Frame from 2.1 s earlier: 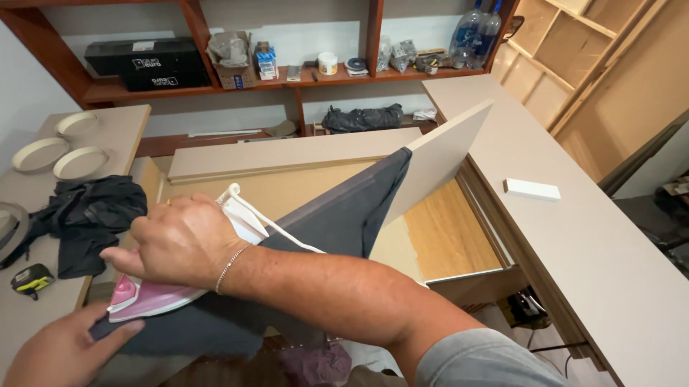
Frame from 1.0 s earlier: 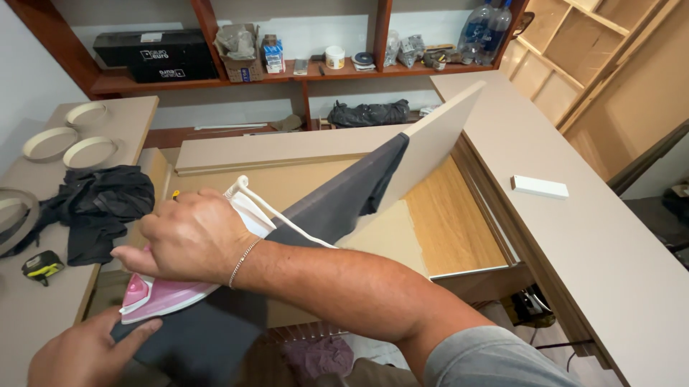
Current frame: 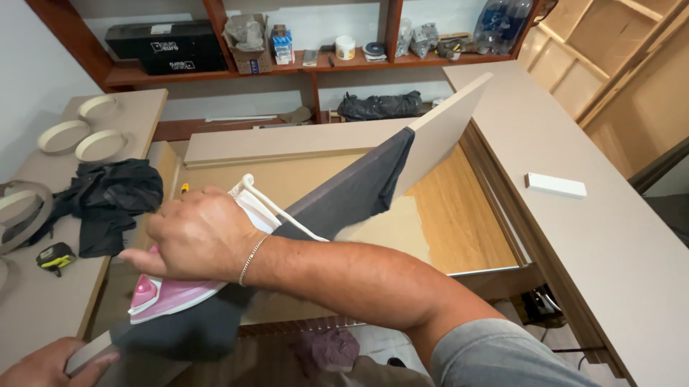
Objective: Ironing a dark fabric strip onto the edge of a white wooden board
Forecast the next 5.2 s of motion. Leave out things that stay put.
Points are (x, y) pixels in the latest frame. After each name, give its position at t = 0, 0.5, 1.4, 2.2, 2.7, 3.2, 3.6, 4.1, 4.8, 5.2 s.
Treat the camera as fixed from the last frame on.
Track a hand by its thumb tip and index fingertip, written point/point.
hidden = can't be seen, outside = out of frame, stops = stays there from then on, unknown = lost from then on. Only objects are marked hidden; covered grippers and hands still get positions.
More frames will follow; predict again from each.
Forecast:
pink and white clothes iron: (194, 277) (201, 264) (239, 236) (324, 177) (256, 229) (335, 171) (300, 195) (238, 239) (280, 208) (338, 166)
dark fabric strip: (312, 217) (312, 217) (312, 217) (288, 249) (307, 242) (305, 229) (291, 244) (287, 255) (304, 238) (300, 230)
long off-white wooden board: (328, 226) (324, 223) (296, 270) (271, 285) (296, 269) (290, 266) (286, 268) (285, 273) (294, 267) (294, 263)
left hand: (121, 349)/(97, 364) (123, 348)/(98, 362) (183, 318)/(150, 291) (212, 289)/(194, 285) (216, 285)/(195, 293) (216, 285)/(192, 295) (217, 284)/(193, 295) (217, 288)/(179, 242) (213, 283)/(196, 298) (213, 283)/(193, 290)
right hand: (126, 256)/(171, 243) (137, 244)/(183, 232) (188, 212)/(227, 202) (295, 142)/(323, 147) (225, 192)/(255, 194) (312, 132)/(334, 139) (278, 151)/(307, 165) (204, 198)/(237, 199) (252, 166)/(282, 174) (318, 125)/(345, 135)

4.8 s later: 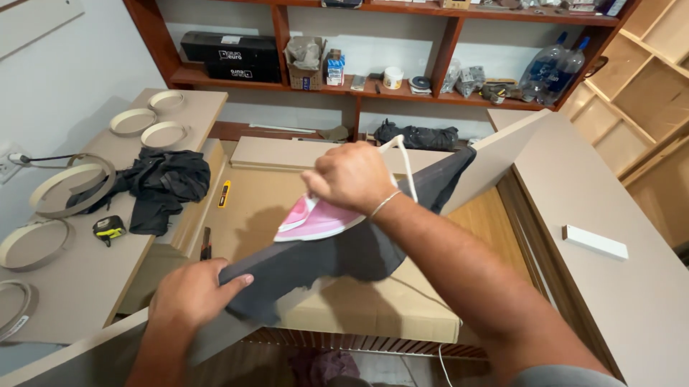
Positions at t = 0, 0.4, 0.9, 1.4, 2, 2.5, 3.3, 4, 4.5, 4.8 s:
pink and white clothes iron: (323, 215) (381, 185) (426, 162) (404, 176) (327, 219) (284, 242) (271, 246) stops
dark fabric strip: (350, 245) (345, 238) (355, 231) (366, 231) (361, 250) (348, 260) (349, 265) (349, 259) (342, 262) (343, 263)
long off-white wooden board: (323, 274) (323, 270) (336, 262) (334, 256) (309, 270) (297, 279) (298, 275) (305, 272) stops
left hand: (248, 275)/(228, 287) (248, 275)/(226, 279) (246, 277)/(225, 282) (250, 279)/(226, 283) (252, 276)/(230, 266) (166, 243)/(201, 221) (196, 243)/(214, 239) (219, 257)/(217, 233) stops
right hand: (306, 172)/(329, 183) (369, 144)/(391, 157) (420, 124)/(433, 139) (395, 140)/(413, 150) (308, 211)/(329, 182) (258, 240)/(281, 205) (245, 236)/(270, 209) stops

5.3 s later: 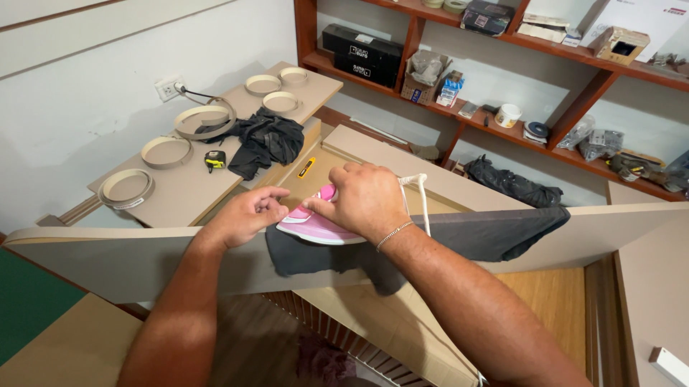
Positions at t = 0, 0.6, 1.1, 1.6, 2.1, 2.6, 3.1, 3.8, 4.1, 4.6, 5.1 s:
pink and white clothes iron: (327, 221) (327, 222) (328, 221) (327, 222) (327, 221) (345, 220) (410, 217) (487, 208) (442, 211) (380, 219) (448, 206)
dark fabric strip: (382, 260) (383, 261) (383, 261) (382, 262) (385, 260) (393, 257) (405, 250) (405, 243) (406, 247) (394, 249) (396, 246)
long off-white wooden board: (350, 260) (350, 260) (350, 260) (350, 260) (349, 259) (349, 260) (360, 260) (369, 255) (375, 257) (356, 259) (350, 257)
left hand: (285, 211)/(290, 192) (285, 210)/(289, 192) (283, 211)/(287, 191) (284, 213)/(289, 192) (285, 221)/(289, 193) (294, 235)/(295, 210) (294, 222)/(294, 224) (300, 238)/(294, 226) (298, 239)/(285, 228) (296, 237)/(283, 233) (294, 238)/(278, 232)
right hand: (308, 202)/(340, 189) (309, 203)/(340, 190) (308, 202)/(340, 190) (309, 203)/(340, 190) (307, 202)/(337, 189) (322, 204)/(352, 189) (393, 205)/(420, 190) (476, 185)/(496, 183) (424, 189)/(457, 190) (361, 194)/(395, 192) (442, 163)/(456, 187)

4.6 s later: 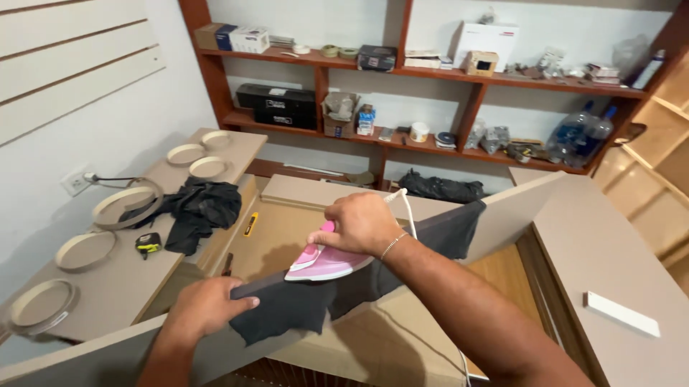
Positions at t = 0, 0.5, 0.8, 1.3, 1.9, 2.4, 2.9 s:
pink and white clothes iron: (334, 258) (390, 229) (396, 228) (338, 248) (389, 232) (313, 262) (367, 241)
dark fabric strip: (355, 282) (355, 279) (348, 279) (348, 288) (351, 281) (344, 291) (349, 282)
left hand: (258, 301)/(243, 301) (255, 302)/(237, 302) (254, 302)/(235, 300) (254, 299)/(239, 298) (255, 304)/(234, 302) (253, 305)/(237, 308) (252, 306)/(230, 312)
right hand: (310, 240)/(341, 229) (373, 192)/(392, 210) (382, 190)/(400, 206) (318, 207)/(340, 225) (374, 194)/(391, 209) (295, 224)/(319, 237) (350, 205)/(373, 219)

